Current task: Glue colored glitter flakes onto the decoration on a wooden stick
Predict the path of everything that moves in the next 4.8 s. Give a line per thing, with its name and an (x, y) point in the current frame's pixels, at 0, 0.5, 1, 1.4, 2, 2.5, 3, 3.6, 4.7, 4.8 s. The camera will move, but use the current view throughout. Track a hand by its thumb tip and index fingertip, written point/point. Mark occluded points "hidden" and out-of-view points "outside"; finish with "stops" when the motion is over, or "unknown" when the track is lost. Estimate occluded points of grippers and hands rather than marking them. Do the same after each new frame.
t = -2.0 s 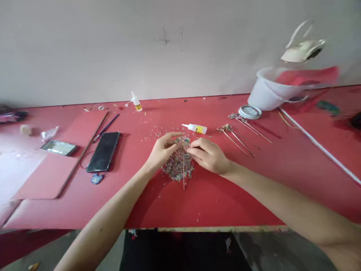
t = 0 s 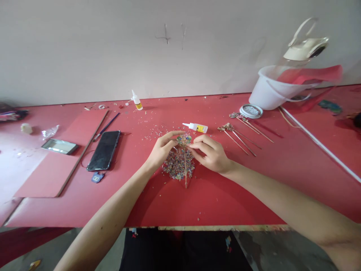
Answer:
left hand: (177, 143)/(186, 134) (178, 146)/(186, 133) (179, 146)/(186, 133) (180, 145)/(186, 133) (180, 146)/(186, 134) (180, 146)/(187, 134) (181, 145)/(187, 134) (180, 145)/(187, 133) (173, 149)/(183, 132) (172, 151)/(182, 135)
right hand: (192, 149)/(189, 148) (192, 149)/(188, 148) (192, 149)/(188, 147) (193, 150)/(188, 148) (192, 148)/(188, 146) (192, 148)/(188, 147) (193, 147)/(190, 146) (193, 148)/(189, 147) (192, 132)/(187, 138) (187, 134)/(188, 141)

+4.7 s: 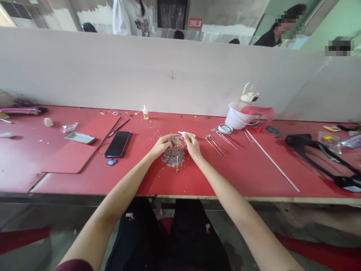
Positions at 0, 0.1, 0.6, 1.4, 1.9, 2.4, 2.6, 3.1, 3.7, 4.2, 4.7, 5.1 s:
left hand: (171, 146)/(179, 135) (171, 147)/(178, 137) (170, 144)/(174, 141) (163, 140)/(163, 146) (169, 140)/(169, 147) (171, 143)/(171, 144) (168, 142)/(169, 147) (171, 143)/(169, 149) (172, 144)/(169, 148) (161, 141)/(165, 137) (163, 141)/(165, 140) (166, 144)/(168, 142)
right hand: (185, 135)/(181, 140) (182, 135)/(182, 142) (178, 140)/(180, 145) (177, 140)/(178, 145) (177, 140)/(178, 145) (179, 139)/(181, 145) (178, 140)/(182, 146) (183, 138)/(183, 144) (181, 139)/(183, 146) (181, 139)/(182, 145) (179, 140)/(181, 146) (178, 140)/(181, 146)

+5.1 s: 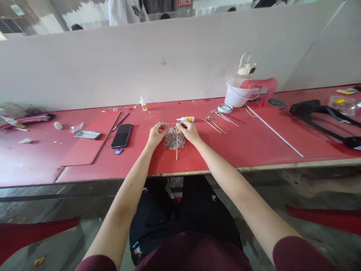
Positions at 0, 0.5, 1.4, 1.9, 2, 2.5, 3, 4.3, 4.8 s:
right hand: (176, 124)/(181, 130) (175, 125)/(182, 130) (176, 125)/(182, 131) (175, 125)/(180, 131) (175, 126)/(180, 131) (174, 128)/(178, 132) stops

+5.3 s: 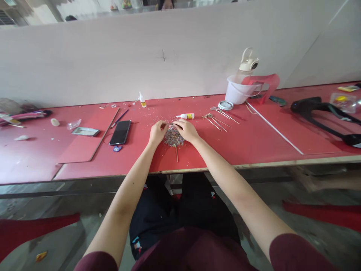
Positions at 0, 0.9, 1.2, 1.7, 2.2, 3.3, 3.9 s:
left hand: (167, 125)/(168, 126) (162, 124)/(162, 125) (163, 124)/(162, 125) (162, 127)/(163, 122) (171, 138)/(177, 131) (173, 132)/(173, 121) (170, 133)/(172, 121)
right hand: (174, 125)/(171, 124) (181, 118)/(177, 115) (179, 121)/(176, 120) (178, 122)/(176, 123) (178, 123)/(175, 123) (175, 122)/(182, 128) (177, 121)/(183, 126)

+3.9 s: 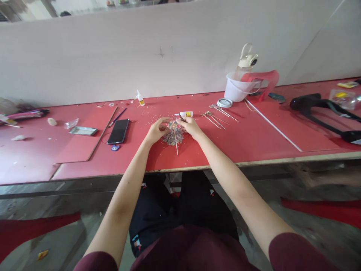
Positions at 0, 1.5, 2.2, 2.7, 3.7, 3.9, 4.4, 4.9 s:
left hand: (169, 131)/(170, 120) (170, 131)/(169, 119) (167, 130)/(167, 117) (167, 127)/(166, 122) (166, 125)/(166, 121) (165, 125)/(166, 121) (167, 125)/(167, 123) (171, 129)/(170, 121)

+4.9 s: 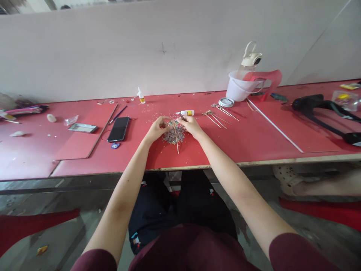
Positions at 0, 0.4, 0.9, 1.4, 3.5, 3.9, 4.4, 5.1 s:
left hand: (172, 128)/(171, 120) (173, 128)/(172, 120) (171, 126)/(170, 118) (168, 125)/(169, 117) (156, 129)/(163, 127) (157, 130)/(163, 129) (157, 130)/(163, 128) (156, 133)/(160, 126)

